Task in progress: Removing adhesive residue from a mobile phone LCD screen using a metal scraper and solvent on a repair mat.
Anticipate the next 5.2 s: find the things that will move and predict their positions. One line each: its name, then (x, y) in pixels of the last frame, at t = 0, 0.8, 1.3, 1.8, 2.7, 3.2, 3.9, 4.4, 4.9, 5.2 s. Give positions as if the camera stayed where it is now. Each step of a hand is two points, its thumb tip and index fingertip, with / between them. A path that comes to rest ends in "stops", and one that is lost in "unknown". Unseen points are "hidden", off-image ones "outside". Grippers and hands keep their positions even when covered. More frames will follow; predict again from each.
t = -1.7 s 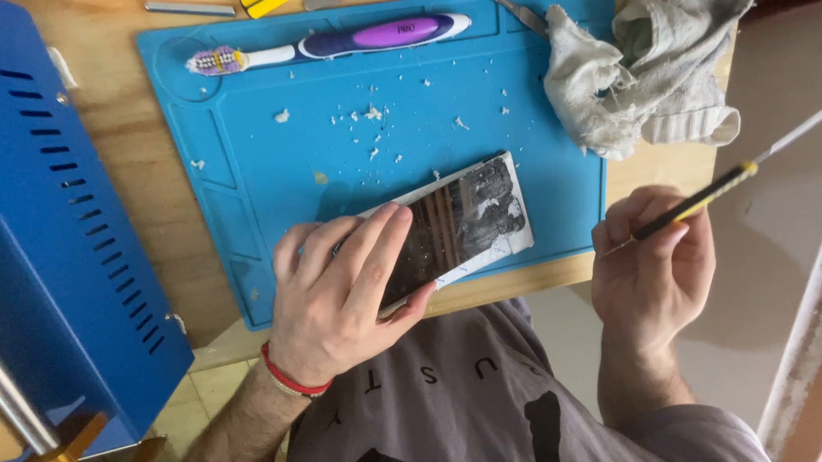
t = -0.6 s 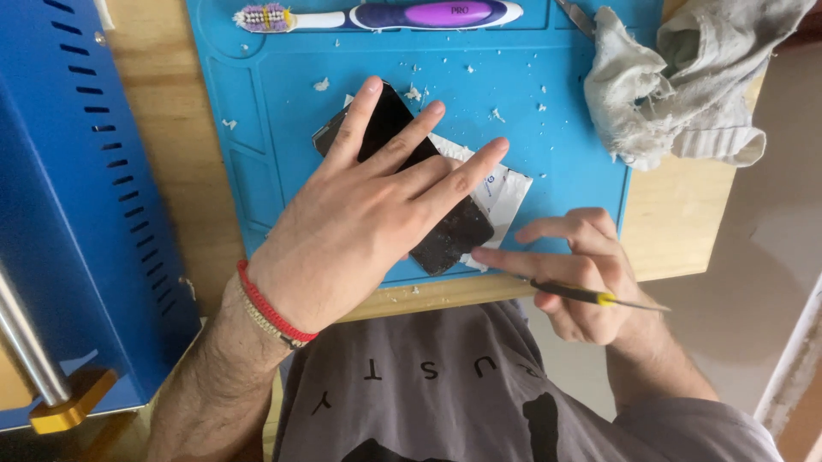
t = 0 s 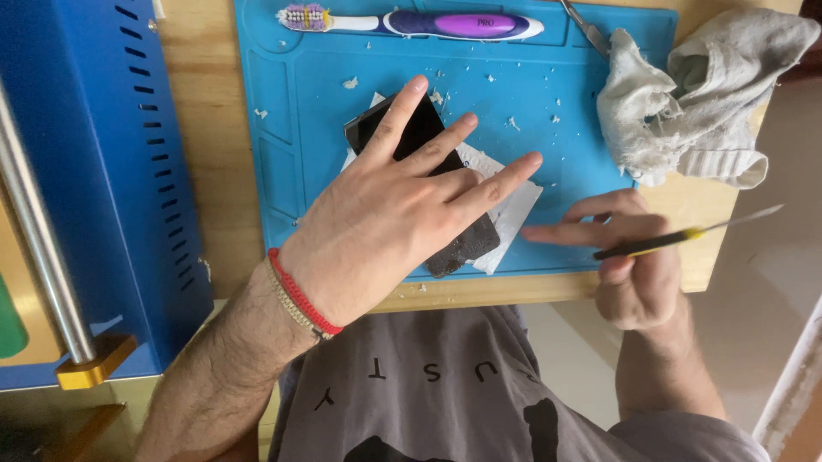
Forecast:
black phone LCD screen: (421, 184) (464, 157) (459, 156) (475, 168) (485, 181) (478, 170) (458, 151) (466, 158) (463, 156) (453, 150)
black and yellow metal scraper: (661, 241) (565, 237) (602, 104) (710, 79) (668, 189) (702, 166) (573, 109) (670, 128) (571, 142) (523, 174)
white printed padded sleeve: (495, 205) (443, 167) (430, 151) (430, 151) (459, 141) (448, 130) (441, 146) (430, 134) (413, 133) (409, 123)
left hand: (432, 194)/(537, 157) (371, 97)/(399, 38) (430, 231)/(377, 180) (472, 268)/(413, 199) (454, 246)/(416, 174) (457, 233)/(397, 171) (469, 244)/(381, 169) (461, 257)/(392, 182) (435, 237)/(389, 196) (429, 234)/(386, 191)
right hand: (613, 268)/(546, 231) (540, 269)/(504, 242) (570, 138)/(563, 141) (657, 99)/(638, 76) (625, 207)/(612, 198) (681, 174)/(652, 185) (566, 133)/(548, 121) (625, 146)/(626, 142) (502, 140)/(528, 148) (457, 190)/(483, 182)

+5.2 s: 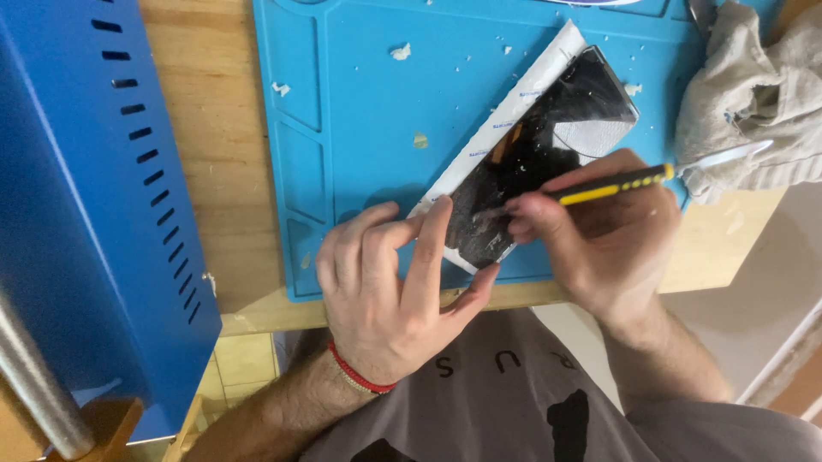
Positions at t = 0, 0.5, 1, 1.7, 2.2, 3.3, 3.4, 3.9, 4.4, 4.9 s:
black phone LCD screen: (536, 157) (543, 151) (553, 160) (575, 162) (568, 171) (542, 167) (549, 161) (548, 137) stops
black and yellow metal scraper: (610, 186) (594, 207) (762, 137) (787, 145) outside (576, 158) (821, 145) (662, 212) (643, 159) (654, 152)
white printed padded sleeve: (503, 128) (508, 121) (522, 136) (550, 129) (559, 125) (491, 155) (503, 159) (479, 159) (475, 147) (469, 151)
left hand: (495, 257)/(443, 202) (501, 261)/(452, 212) (497, 268)/(456, 212) (557, 289)/(551, 168) (524, 255)/(505, 207) (518, 265)/(465, 173) (529, 297)/(457, 180) (509, 255)/(471, 197) (496, 250)/(464, 209) (486, 240)/(437, 234)
right hand: (522, 198)/(552, 188) (504, 217)/(531, 212) (680, 123)/(707, 112) (716, 139)/(722, 120) (701, 332)/outside (575, 192)/(534, 82) (692, 172)/(659, 110) (559, 189)/(554, 179) (526, 162)/(588, 162) (540, 146)/(600, 144)

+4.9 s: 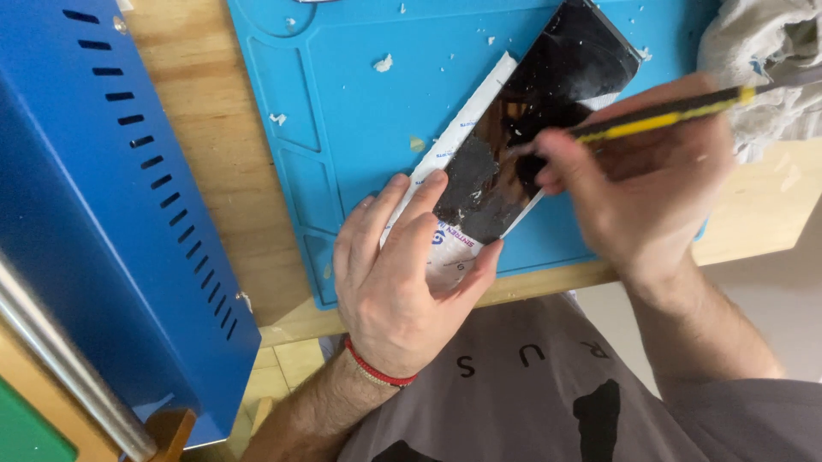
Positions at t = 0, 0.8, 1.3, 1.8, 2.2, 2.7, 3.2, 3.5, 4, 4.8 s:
black and yellow metal scraper: (658, 118) (646, 132) (607, 141) (574, 164) (653, 98) (604, 138) (600, 132) (659, 75) (565, 148) (628, 115)
left hand: (493, 231)/(442, 231) (497, 228)/(395, 184) (500, 233)/(397, 181) (494, 230)/(398, 181) (501, 232)/(393, 179) (501, 234)/(391, 178) stops
right hand: (537, 129)/(599, 118) (520, 138)/(583, 125) (489, 164)/(548, 143) (468, 190)/(516, 170) (525, 105)/(594, 97) (481, 158)/(539, 137) (488, 163)/(543, 144) (534, 85)/(602, 82) (458, 177)/(503, 156) (501, 133)/(569, 110)

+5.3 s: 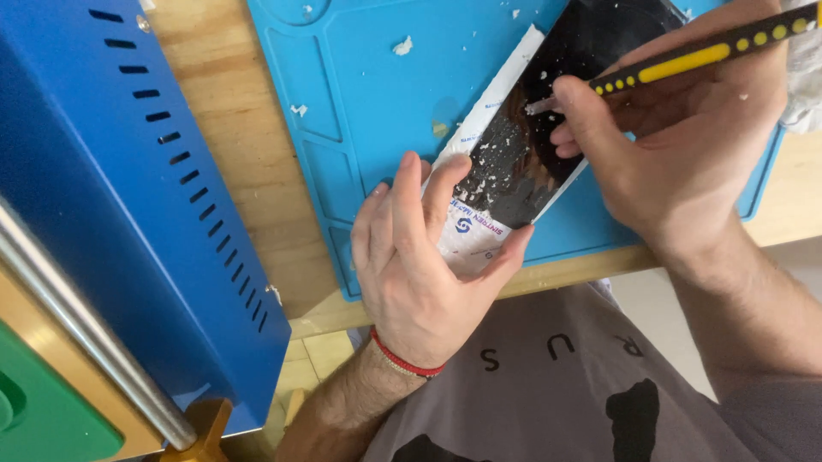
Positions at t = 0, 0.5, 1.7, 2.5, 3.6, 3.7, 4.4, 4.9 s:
black and yellow metal scraper: (694, 56) (703, 75) (689, 57) (625, 142) (657, 110) (680, 109) (698, 131) (697, 144)
white printed padded sleeve: (484, 115) (485, 114) (487, 115) (486, 116) (494, 113) (494, 111) (499, 107) (499, 105)
right hand: (557, 74)/(645, 54) (570, 78)/(652, 78) (558, 81)/(617, 86) (511, 172)/(561, 153) (532, 159)/(587, 143) (550, 145)/(609, 138) (560, 148)/(611, 140) (566, 145)/(611, 142)

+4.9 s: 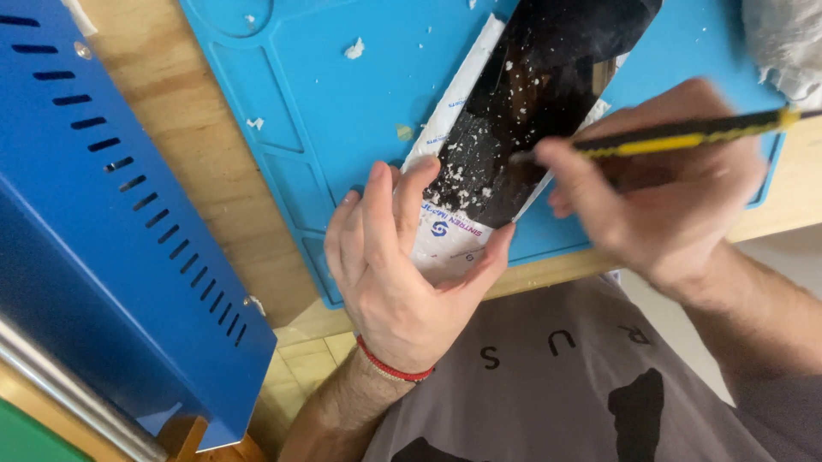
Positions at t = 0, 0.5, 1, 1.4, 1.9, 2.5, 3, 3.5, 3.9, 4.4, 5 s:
black phone LCD screen: (537, 103) (538, 100) (532, 31) (561, 1) (560, 90) (482, 321) (450, 328) (490, 198) (549, 159) (575, 102) (557, 94)
black and yellow metal scraper: (678, 136) (648, 170) (680, 184) outside outside outside outside outside outside outside (683, 170)
white printed padded sleeve: (452, 109) (455, 107) (505, 157) (557, 151) (557, 151) (557, 151) (557, 151) (557, 151) (537, 101) (544, 51) (536, 110)
left hand: (512, 217)/(380, 173) (513, 218)/(386, 170) (510, 211)/(396, 166) (675, 78)/outside (555, 200)/(471, 110) (528, 367)/(393, 272) (472, 406)/(360, 307) (470, 278)/(367, 244) (519, 247)/(431, 190) (523, 209)/(448, 144) (499, 210)/(422, 156)
right hand: (538, 142)/(588, 137) (526, 182)/(541, 185) (533, 193)/(570, 212) (751, 37)/(696, 88) (741, 139)/outside outside (789, 57)/outside (770, 81)/(800, 73) (722, 64)/(756, 58) (759, 76)/(753, 74) (562, 172)/(598, 156)

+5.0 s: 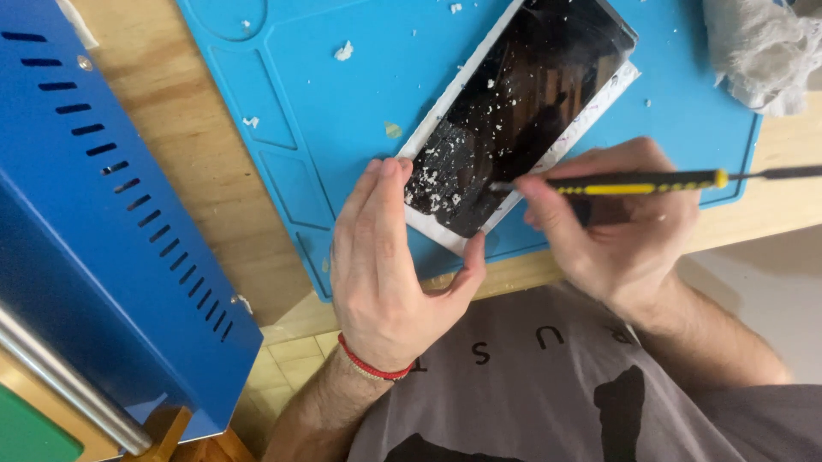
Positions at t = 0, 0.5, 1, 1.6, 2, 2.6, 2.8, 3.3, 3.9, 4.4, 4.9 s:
black phone LCD screen: (518, 113) (490, 74) (510, 48) (556, 38) (558, 36) (552, 41) (554, 44) (547, 52) (545, 55) (546, 56) (539, 60)
black and yellow metal scraper: (636, 184) (656, 171) (785, 123) (806, 144) outside (672, 109) (681, 110) (643, 150) (631, 167) (672, 92) (689, 91)
white printed padded sleeve: (495, 128) (505, 161) (587, 88) (587, 88) (520, 138) (491, 165) (488, 175) (479, 181) (478, 182) (474, 187) (468, 187)
left hand: (470, 219)/(392, 170) (467, 219)/(394, 173) (575, 86)/outside (536, 137)/outside (526, 166)/(435, 88) (500, 172)/(418, 96) (497, 169)/(421, 101) (494, 168)/(426, 103) (495, 166)/(428, 102) (498, 170)/(444, 107) (494, 173)/(459, 115)
right hand: (527, 184)/(560, 170) (542, 167)/(580, 171) (686, 103)/(655, 109) (691, 145)/(702, 141) (714, 32)/(722, 29) (545, 129)/(578, 111) (553, 121)/(591, 115) (526, 157)/(555, 147) (515, 170)/(552, 156) (537, 111)/(567, 108) (554, 90)/(593, 91)

